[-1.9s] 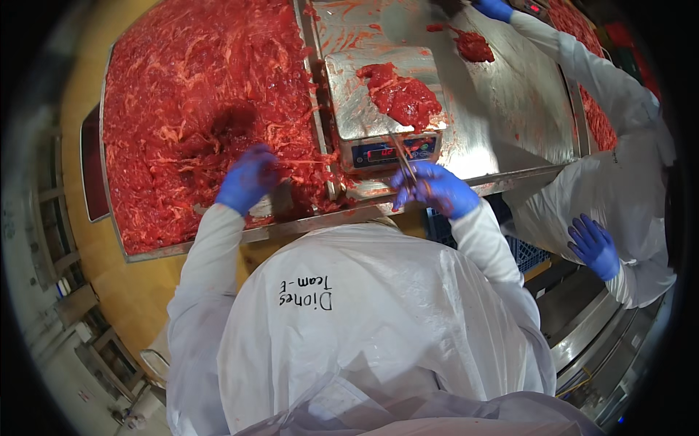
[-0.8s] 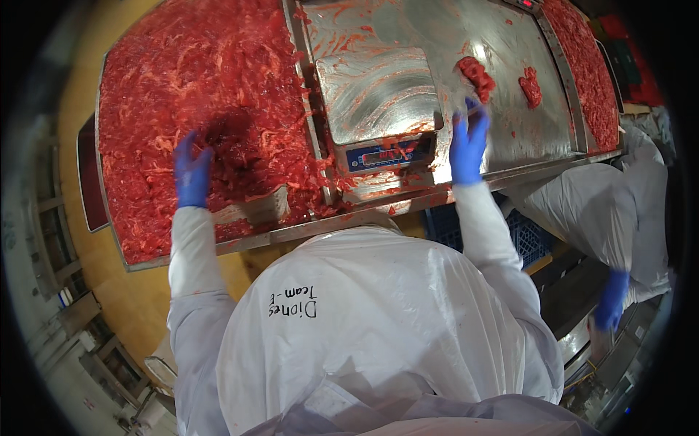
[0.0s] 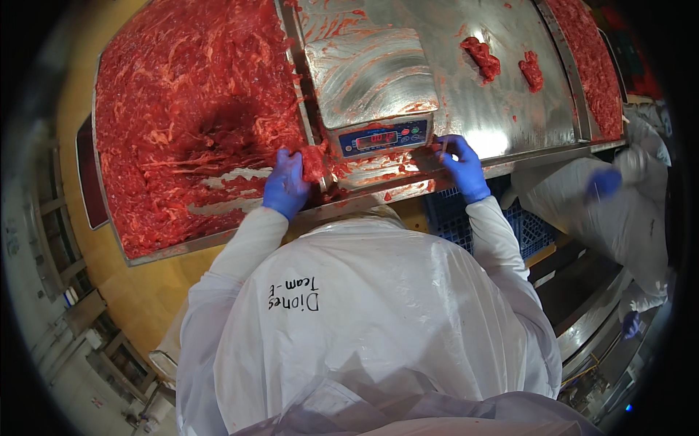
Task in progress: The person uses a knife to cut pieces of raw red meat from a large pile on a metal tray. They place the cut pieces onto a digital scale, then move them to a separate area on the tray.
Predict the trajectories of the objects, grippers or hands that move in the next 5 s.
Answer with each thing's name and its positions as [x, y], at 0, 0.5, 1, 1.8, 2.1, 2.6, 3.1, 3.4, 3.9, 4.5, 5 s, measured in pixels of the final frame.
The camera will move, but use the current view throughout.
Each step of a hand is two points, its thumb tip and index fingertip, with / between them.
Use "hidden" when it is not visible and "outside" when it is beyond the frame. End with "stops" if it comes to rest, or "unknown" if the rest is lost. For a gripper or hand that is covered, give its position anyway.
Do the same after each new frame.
metal scissors: [437, 147] [456, 137] [439, 124] [446, 135] [444, 148] [450, 154] [379, 101] [377, 132] [361, 111] [436, 109] [298, 149]
raw meat portion: [312, 163] [297, 142] [269, 114] [371, 82] [361, 78] [361, 78] [369, 80] [378, 85] stops
left hand: [308, 176]/[305, 157] [285, 136]/[294, 127] [254, 100]/[274, 77] [362, 76]/[361, 52] [318, 165]/[317, 157] [291, 94]/[290, 80] [339, 89]/[339, 88] [340, 117]/[338, 113] [334, 121]/[332, 117] [312, 101]/[296, 65] [297, 132]/[293, 108]
right hand: [438, 153]/[439, 144] [440, 154]/[447, 142] [419, 133]/[431, 123] [430, 145]/[442, 134] [426, 164]/[438, 149] [430, 172]/[438, 157] [378, 132]/[375, 128] [387, 155]/[376, 158] [372, 130]/[366, 127] [429, 132]/[425, 121] [314, 163]/[309, 123]

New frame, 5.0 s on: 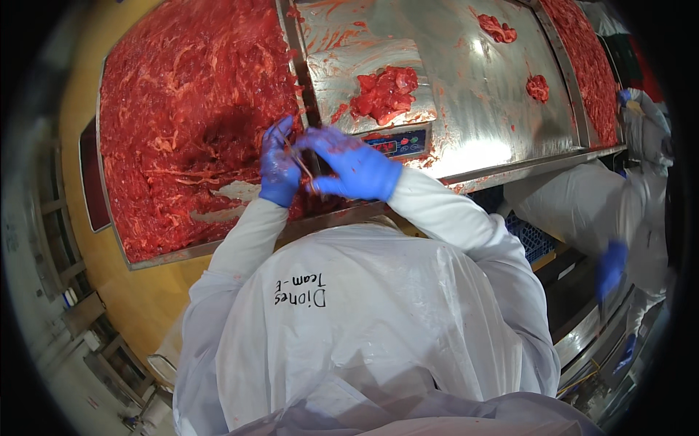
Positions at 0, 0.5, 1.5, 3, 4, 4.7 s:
metal scissors: [299, 161] [450, 117] [439, 148] [448, 79] [437, 153] [394, 154]
raw meat portion: hidden hidden [381, 90] [457, 66] [456, 76] [456, 76]
raw meat portion: hidden hidden hidden hidden [356, 86] [372, 92]
left hand: [299, 144]/[294, 121] [251, 167]/[244, 153] [306, 166]/[311, 157] [225, 126]/[209, 111] [345, 120]/[362, 102] [327, 124]/[327, 117]
right hand: [315, 175]/[310, 135] [433, 140]/[448, 128] [426, 160]/[440, 146] [435, 85]/[450, 71] [429, 163]/[447, 147] [412, 164]/[390, 172]

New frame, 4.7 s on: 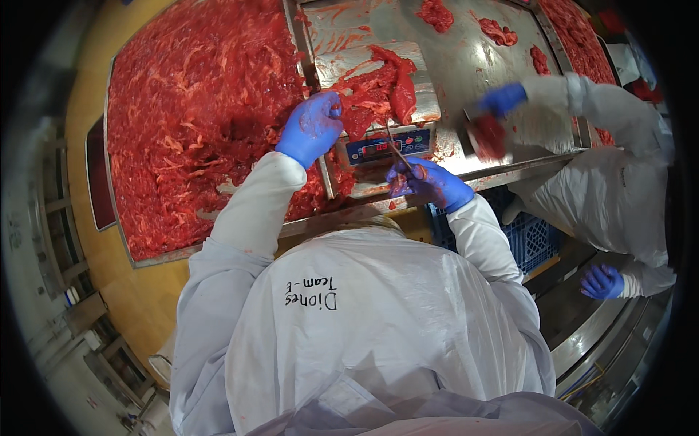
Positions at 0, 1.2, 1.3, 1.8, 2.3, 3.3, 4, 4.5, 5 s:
metal scissors: [399, 153] [426, 147] [375, 133] [367, 121] [358, 110] [414, 155] [427, 91] [430, 131] [431, 156]
raw meat portion: [378, 93] [379, 88] [383, 87] [386, 87] [383, 83] [383, 83] [383, 83] [461, 82] [481, 103]
left hand: [334, 123]/[334, 117] [284, 114]/[284, 101] [343, 91]/[344, 81] [346, 133]/[349, 122] [344, 135]/[346, 122] [322, 135]/[323, 129] [304, 103]/[303, 80] [271, 141]/[255, 111] [297, 150]/[302, 135]
right hand: [416, 162]/[394, 171] [426, 165]/[412, 156] [383, 162]/[374, 157] [373, 134]/[364, 140] [363, 116]/[356, 125] [419, 179]/[408, 172] [398, 109]/[410, 75] [420, 57]/[441, 54] [421, 164]/[437, 147]

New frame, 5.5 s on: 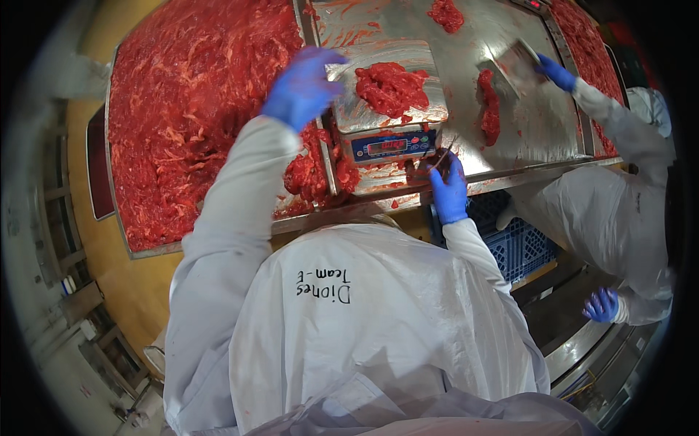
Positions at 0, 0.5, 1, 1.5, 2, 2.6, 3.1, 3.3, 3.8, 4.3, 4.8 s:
metal scissors: [443, 156] [389, 129] [386, 133] [377, 121] [358, 183] [369, 135] [404, 89] [393, 174] [417, 164] [416, 167] [421, 164]
raw meat portion: [391, 88] [393, 89] [391, 89] [390, 91] [473, 67] stops
left hand: [338, 85]/[341, 64] [361, 105]/[360, 98] [355, 119]/[355, 111] [350, 132]/[351, 123] [284, 154]/[284, 148] [344, 99]/[348, 66] [254, 148]/[257, 133] [258, 133]/[263, 121] [363, 97]/[363, 65] [316, 212]/[319, 206] [311, 143]/[313, 129]
right hand: [429, 169]/[446, 152] [391, 159]/[386, 152] [392, 144]/[381, 145] [388, 136]/[377, 138] [383, 208]/[372, 199] [366, 151]/[361, 131] [401, 109]/[404, 85] [395, 188]/[394, 168] [416, 182]/[421, 165] stops

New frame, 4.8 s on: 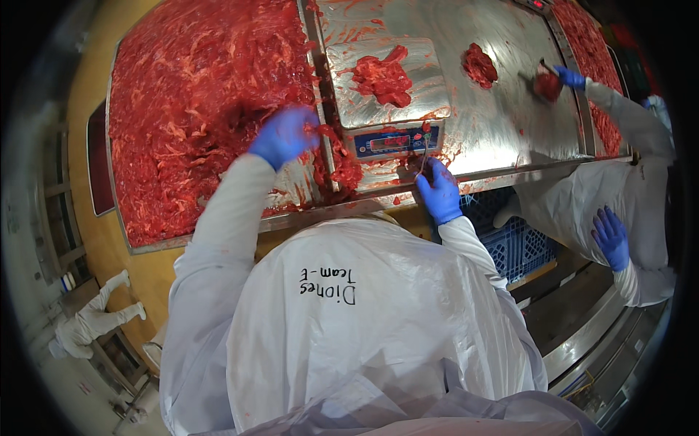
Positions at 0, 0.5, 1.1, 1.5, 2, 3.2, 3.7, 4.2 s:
metal scissors: [424, 160] [421, 158] [423, 158] [414, 167] [424, 177] [404, 73] [425, 166] [418, 129]
left hand: [314, 139]/[316, 124] [357, 119]/[361, 104] [342, 123]/[348, 114] [333, 153]/[334, 141] [316, 103]/[313, 90] [370, 100]/[378, 71] [326, 140]/[328, 133] [321, 180]/[319, 175]
right hand: [418, 176]/[425, 159] [417, 174]/[426, 156] [417, 175]/[427, 157] [409, 184]/[417, 165] [419, 186]/[422, 170] [390, 99]/[389, 88] [420, 185]/[418, 172] [430, 150]/[430, 132]

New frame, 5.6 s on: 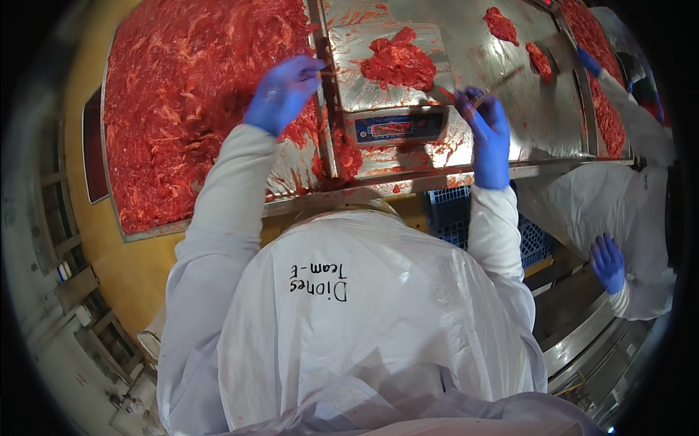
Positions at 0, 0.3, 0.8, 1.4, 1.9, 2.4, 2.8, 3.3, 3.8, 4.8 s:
metal scissors: [486, 96] [475, 132] [410, 121] [392, 110] [382, 93] [444, 136] [424, 84] [464, 45] [395, 166] [378, 120]
raw meat portion: [399, 62] [399, 62] [399, 66] [399, 64] [398, 64] [398, 64] [405, 66] [474, 59] [482, 72] hidden
raw meat portion: hidden hidden hidden hidden hidden hidden hidden hidden [318, 151] [387, 70]
left hand: [318, 79]/[321, 67] [314, 88]/[311, 78] [363, 103]/[362, 98] [363, 105]/[367, 95] [316, 117]/[316, 101] [305, 94]/[294, 65] [365, 113]/[377, 100] [266, 95]/[265, 79] [312, 154]/[311, 148] [350, 86]/[343, 75]
right hand: [465, 106]/[468, 91] [469, 138]/[469, 126] [419, 143]/[405, 143] [403, 127]/[391, 124] [386, 121]/[375, 118] [440, 158]/[435, 146] [401, 107]/[403, 90] [445, 53]/[462, 42] [390, 184]/[400, 158] [385, 155]/[384, 139]

